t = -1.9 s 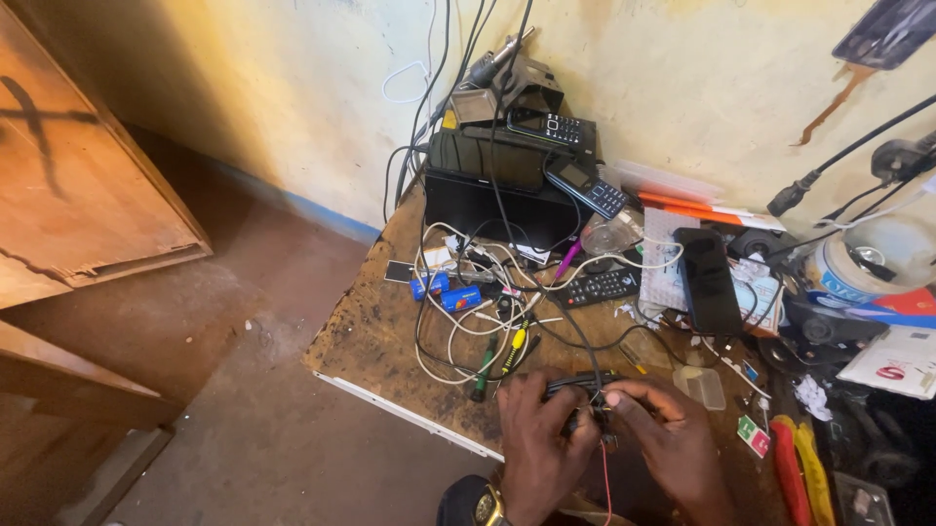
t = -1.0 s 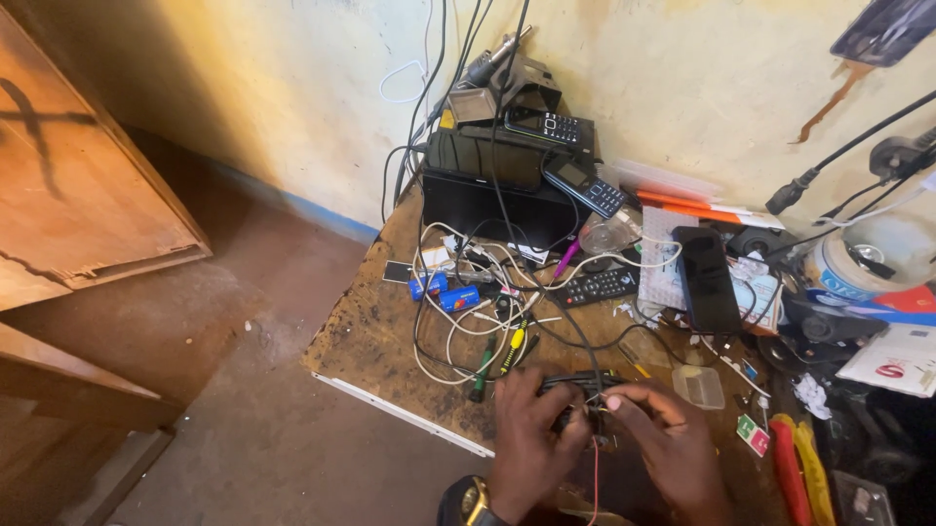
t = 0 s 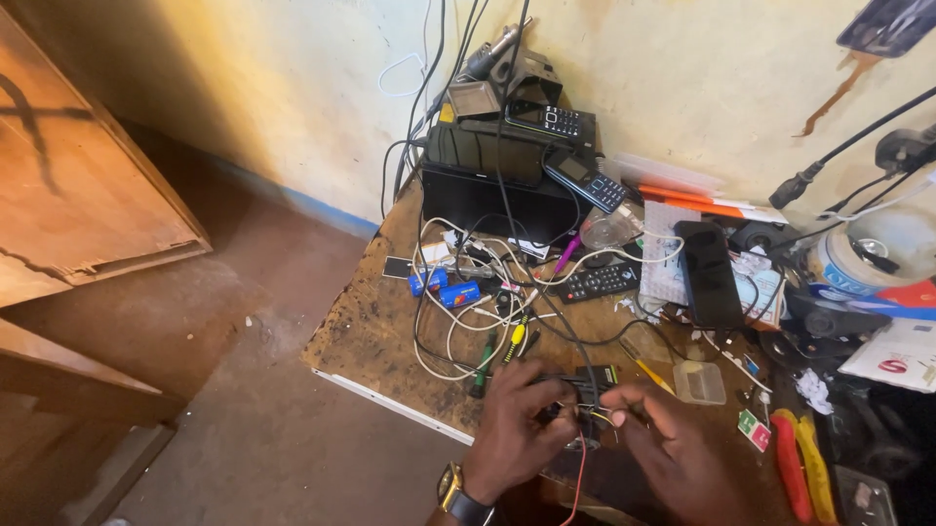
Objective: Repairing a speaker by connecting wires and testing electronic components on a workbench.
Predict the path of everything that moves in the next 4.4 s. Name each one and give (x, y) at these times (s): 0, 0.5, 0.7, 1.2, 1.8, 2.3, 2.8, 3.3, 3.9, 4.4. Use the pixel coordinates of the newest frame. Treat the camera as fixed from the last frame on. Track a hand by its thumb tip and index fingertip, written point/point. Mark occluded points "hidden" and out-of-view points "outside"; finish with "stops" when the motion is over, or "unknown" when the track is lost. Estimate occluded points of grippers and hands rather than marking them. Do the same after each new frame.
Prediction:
right hand: (616, 412)/(600, 409) (594, 440)/(602, 405) (611, 427)/(609, 406) (608, 433)/(602, 424) (616, 420)/(605, 408) (610, 406)/(599, 395) (604, 406)/(599, 391) (605, 400)/(602, 388) stops

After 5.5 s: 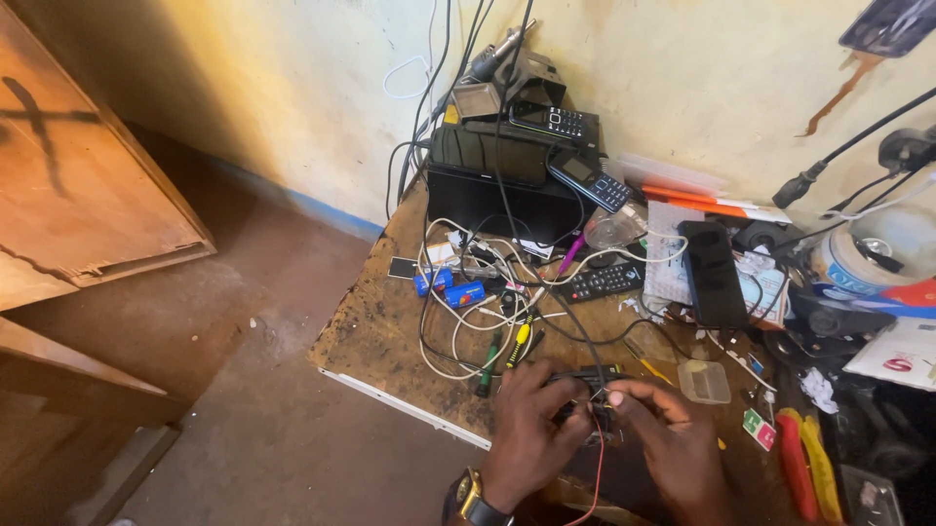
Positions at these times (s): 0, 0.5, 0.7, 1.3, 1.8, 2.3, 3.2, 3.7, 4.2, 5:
round black speaker with red and yellow wires: (594, 408) (595, 409) (596, 409) (597, 414) (610, 423) (604, 418) (613, 419) (602, 410) (604, 415) (596, 413)
black power cord with stripped ends: (567, 313) (568, 314) (569, 314) (600, 308) (598, 296) (581, 289) hidden hidden hidden (567, 335)
left hand: (581, 409)/(580, 406) (584, 406)/(585, 402) (583, 410)/(584, 402) (583, 413)/(581, 407) (587, 420)/(585, 418) (586, 414)/(584, 414) (603, 424)/(603, 414) (593, 418)/(591, 404) (590, 422)/(596, 404) (584, 406)/(582, 402)
right hand: (615, 397)/(609, 389) (615, 394)/(611, 384) (612, 395)/(608, 387) (663, 394)/(655, 387) (673, 376)/(665, 363) (628, 345)/(618, 339) unknown

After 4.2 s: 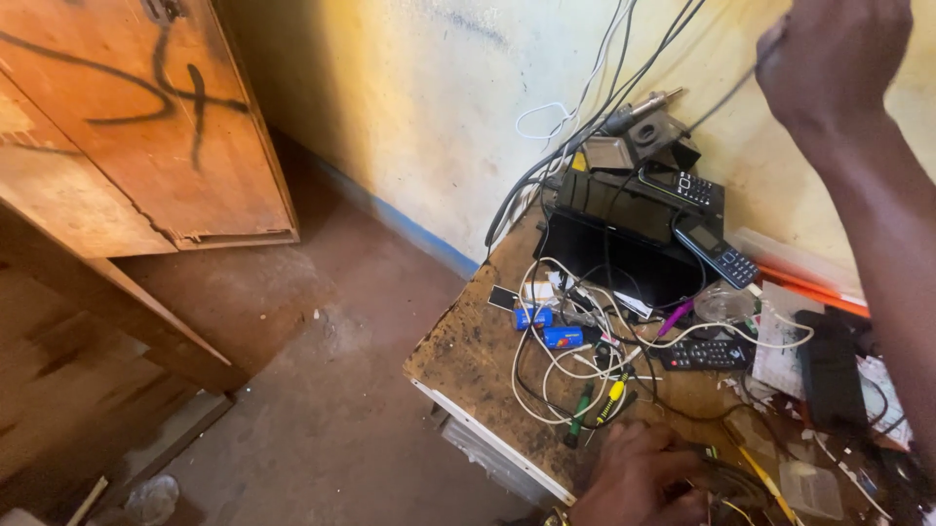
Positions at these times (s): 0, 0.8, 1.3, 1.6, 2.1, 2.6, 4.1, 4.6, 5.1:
round black speaker with red and yellow wires: (724, 494) (717, 490) (714, 487) (703, 471) (708, 472) (711, 472) (704, 470) stops
black power cord with stripped ends: hidden (657, 397) (637, 377) stops
black soldering iron plug and cord: hidden hidden hidden (723, 207) (717, 209) (766, 67) outside outside outside
left hand: (710, 498)/(712, 480) (702, 480)/(702, 474) (696, 479)/(688, 469) (686, 462)/(677, 458) (689, 464)/(680, 458) (699, 470)/(681, 461) (690, 467)/(675, 455) (689, 464)/(675, 462) (686, 458)/(676, 463)

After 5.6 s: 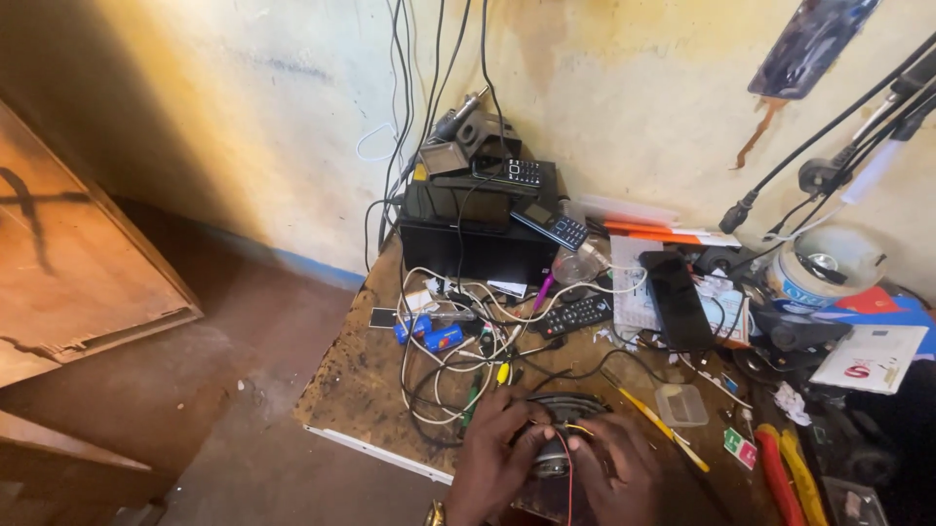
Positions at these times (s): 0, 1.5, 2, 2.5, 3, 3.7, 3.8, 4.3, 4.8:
round black speaker with red and yellow wires: (560, 431) (564, 434) (564, 434) (566, 432) (563, 431) (565, 433) (565, 434) (588, 448) (586, 461)
black smartphone: (676, 301) (662, 275) stops
left hand: (551, 425)/(547, 423) (552, 427)/(548, 427) (552, 425)/(548, 428) (551, 425)/(546, 426) (551, 426)/(547, 424) (554, 427)/(549, 424) (554, 427)/(549, 425) (594, 458)/(588, 452) (588, 514)/(590, 480)
right hand: (577, 439)/(581, 426) (682, 331)/(685, 315) (698, 326)/(678, 308) (697, 353)/(676, 329) (698, 340)/(673, 319) (693, 327)/(702, 314) (690, 327)/(699, 312) (674, 374)/(667, 376) (664, 373)/(667, 392)

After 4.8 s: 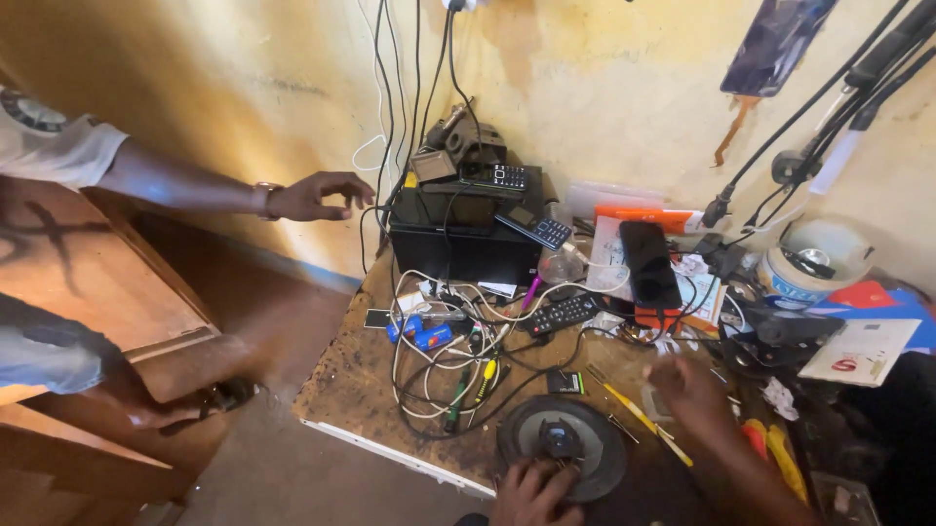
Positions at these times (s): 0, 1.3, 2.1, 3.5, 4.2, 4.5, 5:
black smartphone: (649, 264) (617, 304) (457, 398) (499, 400) (676, 249) (656, 270) (650, 274)
left hand: (574, 503)/(575, 470) (551, 404)/(553, 369) (417, 386)/(468, 348) (465, 391)/(517, 357) (546, 396)/(560, 400) (551, 398)/(565, 408) (562, 406)/(571, 417)
right hand: (647, 366)/(654, 385) (629, 376)/(656, 316) (537, 443)/(542, 427) (550, 388)/(532, 394) (715, 255)/(710, 252) (693, 273)/(689, 271) (656, 300)/(680, 270)

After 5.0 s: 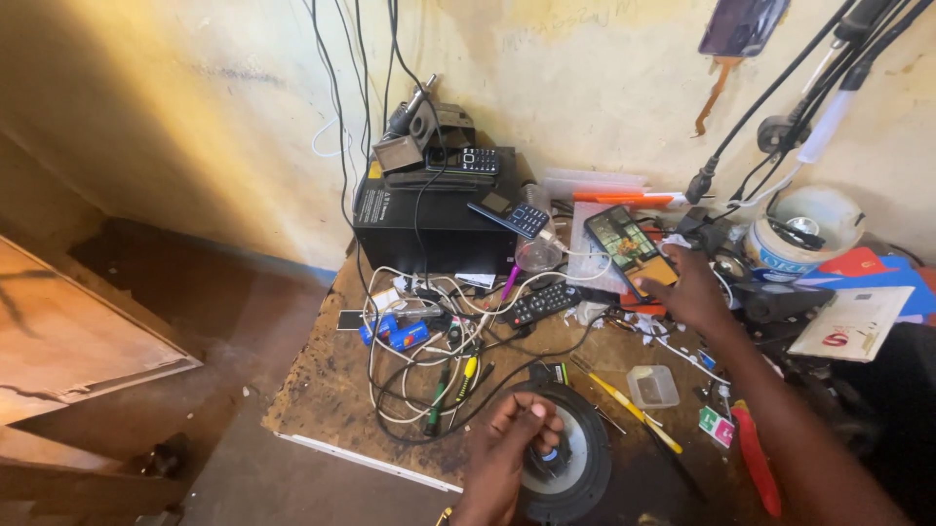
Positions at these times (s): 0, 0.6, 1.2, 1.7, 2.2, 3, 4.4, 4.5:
left hand: (540, 404)/(550, 414) (551, 415)/(555, 418) (535, 457)/(535, 448) (534, 471)/(537, 461) (534, 470)/(539, 456) (545, 471)/(550, 457) (570, 463)/(550, 452) (570, 465)/(552, 451)
right hand: (639, 280)/(664, 246) (651, 365)/(653, 356) (569, 458)/(569, 451) (562, 462)/(564, 452) (554, 463)/(552, 438) (582, 464)/(577, 453) (677, 299)/(656, 295) (667, 283)/(654, 279)

